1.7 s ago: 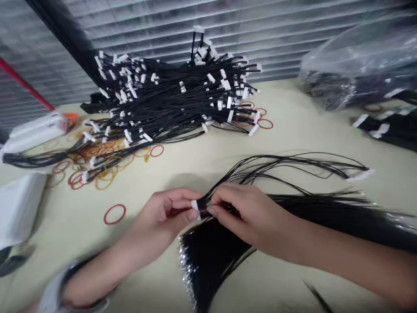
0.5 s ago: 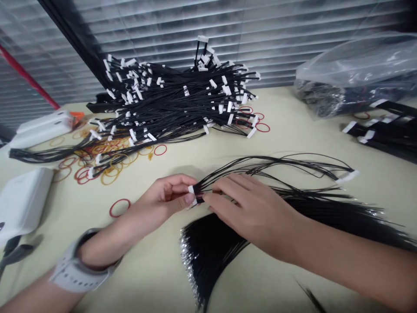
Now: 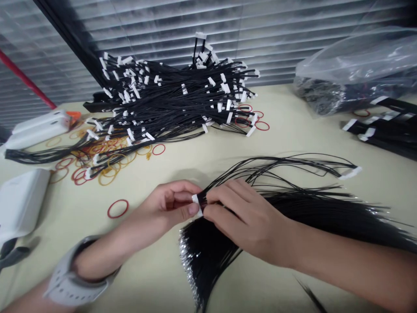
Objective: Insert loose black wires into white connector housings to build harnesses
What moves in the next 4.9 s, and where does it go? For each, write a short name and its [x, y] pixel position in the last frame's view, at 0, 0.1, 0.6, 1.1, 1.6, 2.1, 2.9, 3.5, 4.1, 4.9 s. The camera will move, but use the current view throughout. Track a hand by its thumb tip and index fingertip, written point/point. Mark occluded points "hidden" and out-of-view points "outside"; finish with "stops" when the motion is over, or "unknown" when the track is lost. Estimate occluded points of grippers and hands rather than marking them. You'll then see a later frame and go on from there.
left hand: [202, 204]/[203, 194] [198, 199]/[200, 188] [197, 198]/[200, 188] [202, 204]/[204, 192] [196, 194]/[196, 183] [194, 197]/[197, 186] [197, 199]/[199, 188] [198, 203]/[199, 191] [200, 205]/[203, 194] [197, 206]/[201, 169]
right hand: [214, 213]/[210, 216] [219, 206]/[213, 212] [221, 202]/[213, 204] [217, 209]/[214, 210] [237, 227]/[223, 233] [223, 198]/[224, 208] [222, 196]/[223, 207] [225, 202]/[230, 215] [225, 203]/[230, 216] [221, 196]/[220, 206]

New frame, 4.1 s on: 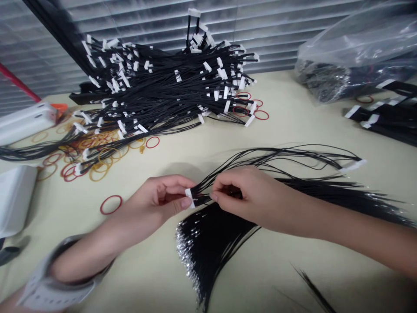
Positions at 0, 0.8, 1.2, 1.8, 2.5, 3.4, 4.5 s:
black wire harness with white connectors: [268, 154] [270, 151] [270, 155] [270, 163] [269, 159] [265, 158] [263, 156]
left hand: [195, 199]/[199, 187] [192, 200]/[195, 161] [188, 190]/[190, 182] [189, 187]/[191, 193] [187, 188]/[189, 190] [189, 191]/[193, 189] [192, 197]/[196, 200]
right hand: [222, 196]/[227, 209] [217, 189]/[217, 199] [230, 224]/[222, 233] [231, 219]/[206, 217] [219, 186]/[216, 192] [219, 189]/[219, 199] [216, 195]/[220, 205]

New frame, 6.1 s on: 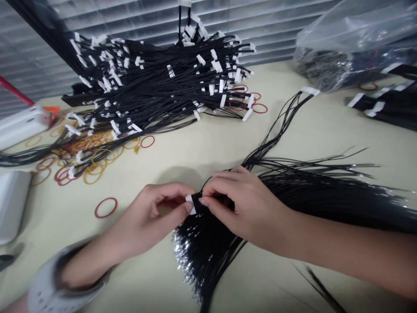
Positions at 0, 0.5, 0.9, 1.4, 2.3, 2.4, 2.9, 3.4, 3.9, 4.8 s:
black wire harness with white connectors: [251, 161] [246, 168] [244, 167] [248, 162] stops
left hand: [193, 204]/[204, 202] [188, 192]/[191, 195] [186, 189]/[187, 192] [184, 186]/[187, 187] [182, 185]/[186, 187] [183, 184]/[186, 187] [182, 185]/[187, 186] [184, 190]/[190, 190] [189, 194]/[195, 194] [188, 194]/[198, 189]
right hand: [204, 197]/[208, 204] [229, 235]/[227, 247] [229, 216]/[214, 220] [208, 195]/[216, 203] [217, 185]/[223, 196] [217, 186]/[223, 196] [217, 186]/[221, 198] [215, 188]/[217, 198] [212, 191]/[214, 200] [210, 193]/[215, 203]

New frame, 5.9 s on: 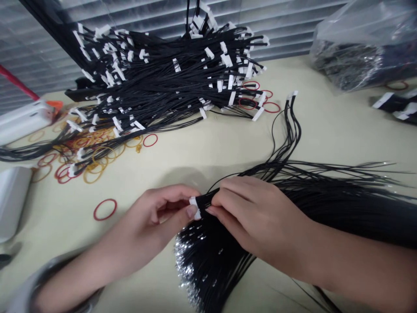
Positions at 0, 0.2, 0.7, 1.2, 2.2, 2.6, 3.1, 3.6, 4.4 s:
left hand: [198, 209]/[208, 202] [199, 207]/[205, 198] [198, 208]/[205, 213] [195, 206]/[206, 200] [184, 191]/[190, 189] [189, 195]/[193, 192] [195, 207]/[207, 206] [198, 210]/[216, 200] [191, 195]/[200, 186]
right hand: [216, 206]/[221, 217] [219, 207]/[219, 216] [214, 208]/[218, 216] [219, 203]/[218, 210] [234, 189]/[234, 199] [225, 200]/[222, 208] [211, 206]/[214, 211] [210, 207]/[215, 214] [238, 228]/[222, 230]

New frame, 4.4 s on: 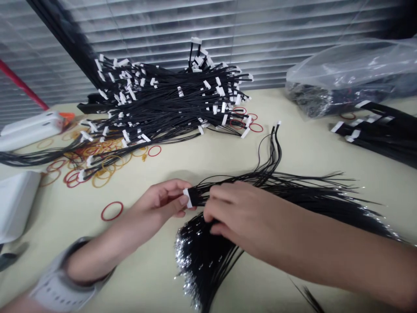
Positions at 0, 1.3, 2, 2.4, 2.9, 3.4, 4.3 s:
black wire harness with white connectors: [246, 178] [246, 173] [249, 172] [249, 174] [250, 174] [249, 172] [284, 156]
left hand: [192, 196]/[198, 189] [191, 198]/[194, 191] [193, 201]/[196, 195] [195, 204]/[199, 199] [196, 208]/[202, 202] [192, 193]/[196, 190] [217, 155]/[210, 143]
right hand: [228, 222]/[216, 223] [220, 194]/[220, 204] [222, 202]/[223, 212] [220, 204]/[223, 214] [217, 203]/[221, 215] [214, 188]/[215, 196] [220, 183]/[218, 157]

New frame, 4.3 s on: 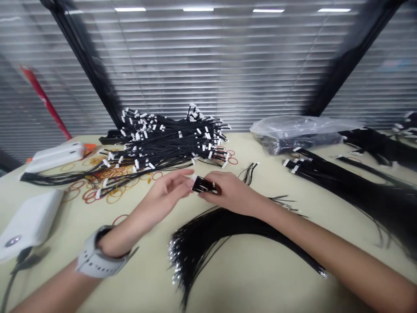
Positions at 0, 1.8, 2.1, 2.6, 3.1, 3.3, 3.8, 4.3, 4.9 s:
black wire harness with white connectors: [235, 183] [348, 171] hidden hidden hidden hidden hidden hidden hidden
black wire harness with white connectors: hidden hidden hidden hidden [186, 131] [183, 130] [149, 72] [190, 86] [211, 193]
left hand: [198, 181]/[197, 174] [234, 232]/[229, 202] [234, 235]/[229, 202] [234, 237]/[228, 204] [234, 233]/[228, 204] [233, 233]/[227, 204] [235, 244]/[226, 201] [167, 166]/[168, 160] [181, 196]/[178, 192]
right hand: [201, 197]/[202, 182] [279, 152]/[285, 147] [217, 143]/[218, 136] [202, 134]/[205, 129] [195, 127]/[199, 124] [192, 120]/[196, 117] outside [260, 5]/[276, 16] [251, 188]/[248, 182]

